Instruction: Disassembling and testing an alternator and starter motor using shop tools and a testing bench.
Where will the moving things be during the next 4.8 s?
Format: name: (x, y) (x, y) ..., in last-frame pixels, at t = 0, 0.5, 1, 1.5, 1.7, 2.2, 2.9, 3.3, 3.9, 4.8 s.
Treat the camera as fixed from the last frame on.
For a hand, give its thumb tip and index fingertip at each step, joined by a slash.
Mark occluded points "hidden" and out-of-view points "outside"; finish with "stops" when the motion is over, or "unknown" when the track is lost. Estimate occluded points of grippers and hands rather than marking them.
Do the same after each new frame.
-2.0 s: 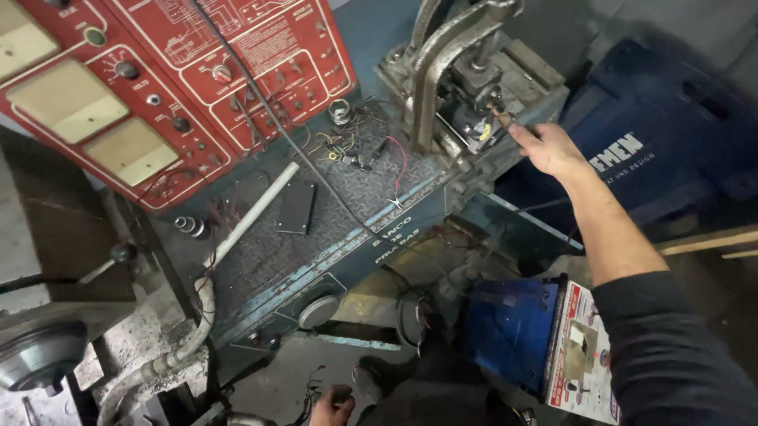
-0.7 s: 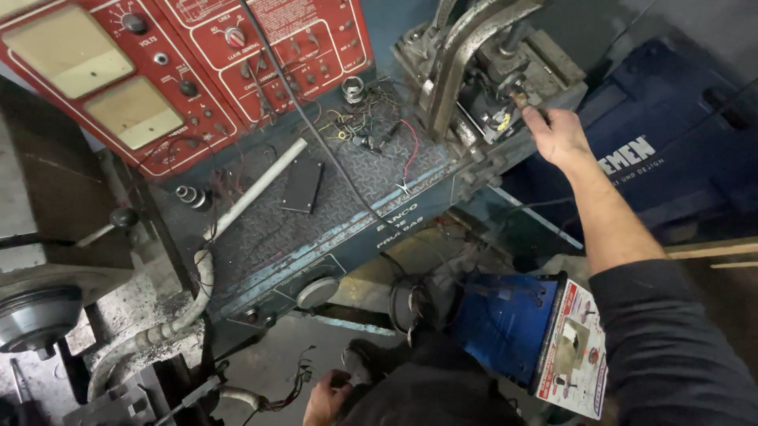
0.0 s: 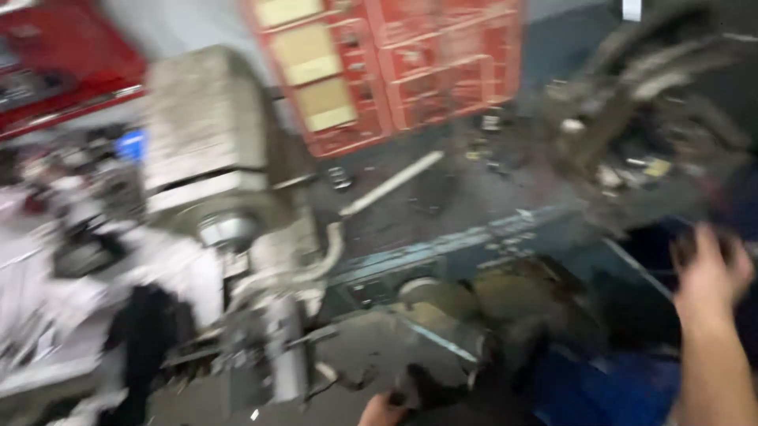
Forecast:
long steel socket wrench shaft: hidden hidden outside outside outside outside outside outside outside (75, 332)
left hand: (406, 404)/(402, 392) (428, 389)/(427, 369) outside/(326, 417) outside outside outside outside outside outside outside
right hand: (698, 231)/(698, 244) (467, 316)/(462, 321) (391, 284)/(389, 293) (351, 327)/(348, 324) outside/(140, 414) outside (38, 326)/(57, 316) outside outside (64, 314)/(93, 315)

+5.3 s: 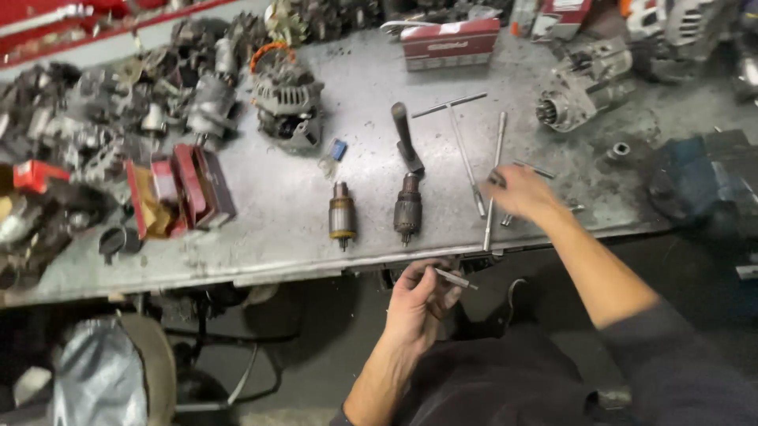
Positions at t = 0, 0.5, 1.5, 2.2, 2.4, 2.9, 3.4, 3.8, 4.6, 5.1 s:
short steel rod: (452, 278) (605, 365) outside outside outside outside hidden hidden hidden hidden
small steel socket bit: (494, 179) outside hidden outside outside outside hidden hidden hidden hidden
left hand: (430, 270)/(438, 269) (615, 397)/(637, 371) outside outside outside outside unknown
right hand: (484, 193)/(495, 190) (716, 415)/(692, 406) unknown

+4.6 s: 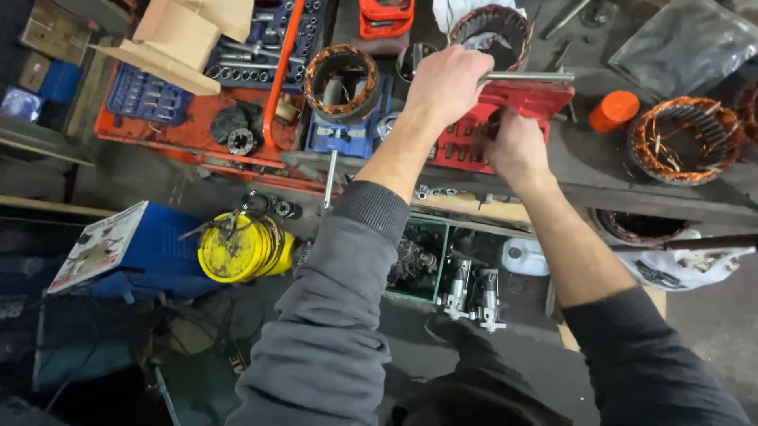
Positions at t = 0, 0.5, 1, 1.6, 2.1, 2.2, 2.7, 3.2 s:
short steel rod: (519, 77) (514, 89) (474, 151) (478, 126) (439, 194) (407, 252) (381, 352) outside
red plastic bit case: (497, 124) (498, 128) (477, 152) (478, 146) (465, 167) stops
left hand: (478, 85)/(478, 81) (482, 98)/(476, 96) (458, 168)/(445, 158) (462, 172)/(446, 139) (437, 213)/(410, 217) (415, 264)/(390, 271) (384, 365)/(375, 374) outside
right hand: (479, 140)/(493, 128) (480, 170)/(499, 151) (507, 232)/(523, 202) (482, 185)/(507, 141) (478, 211)/(492, 180) (465, 250)/(476, 218) (401, 293)/(404, 278) (372, 281)/(385, 262)

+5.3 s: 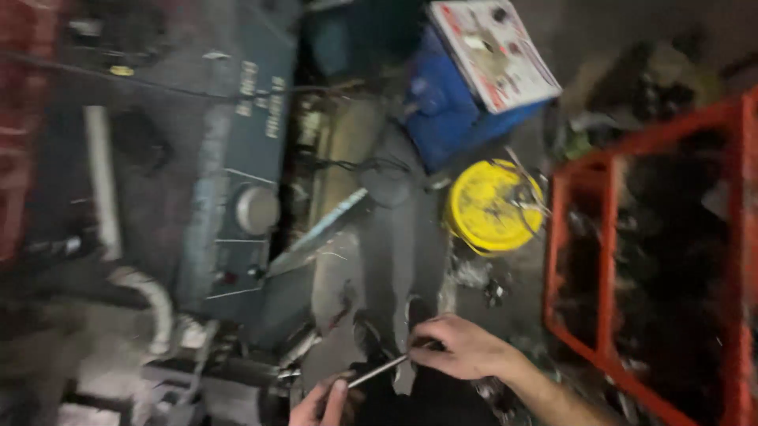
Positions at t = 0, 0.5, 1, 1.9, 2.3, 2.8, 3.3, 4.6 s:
short steel rod: (377, 372) (341, 326) (317, 241) outside outside stops
right hand: (411, 357)/(411, 346) (403, 316)/(401, 314) (348, 221)/(346, 213) outside outside outside outside outside

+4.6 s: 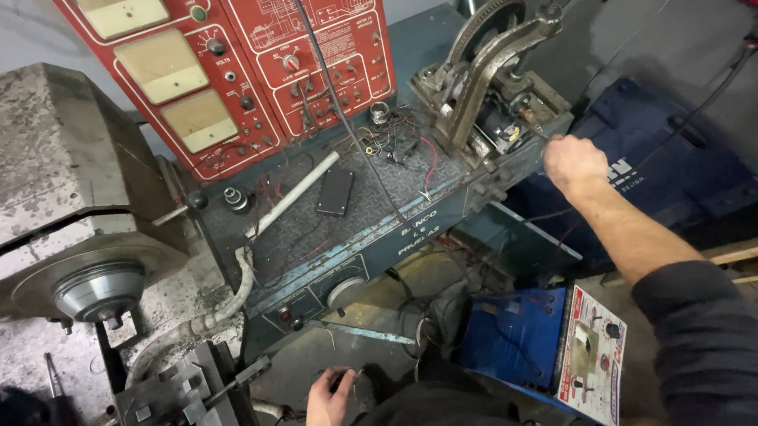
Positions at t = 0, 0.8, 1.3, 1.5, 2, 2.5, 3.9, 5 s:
short steel rod: (539, 133) (457, 282) (348, 348) (312, 398) outside (342, 402) (415, 348) (399, 390)
left hand: (350, 373)/(350, 372) (375, 362)/(374, 360) (353, 368)/(360, 350) (294, 411)/(313, 398) outside (355, 407)/(357, 424) (426, 365)/(420, 368) (410, 408)/(403, 406)
right hand: (557, 153)/(558, 156) (487, 301)/(488, 307) (388, 366)/(391, 378) (334, 398)/(329, 394) (317, 336)/(320, 332) (451, 377)/(451, 377) outside (475, 410)/(477, 412)

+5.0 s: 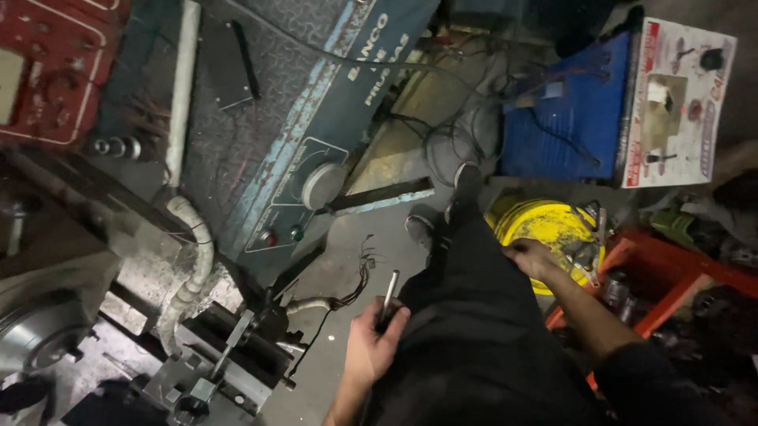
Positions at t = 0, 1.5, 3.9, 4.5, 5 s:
short steel rod: (388, 296) (372, 320) hidden hidden (442, 128)
left hand: (404, 311)/(398, 309) (385, 336)/(377, 330) unknown
right hand: (505, 251)/(508, 249) (506, 230)/(508, 230) unknown

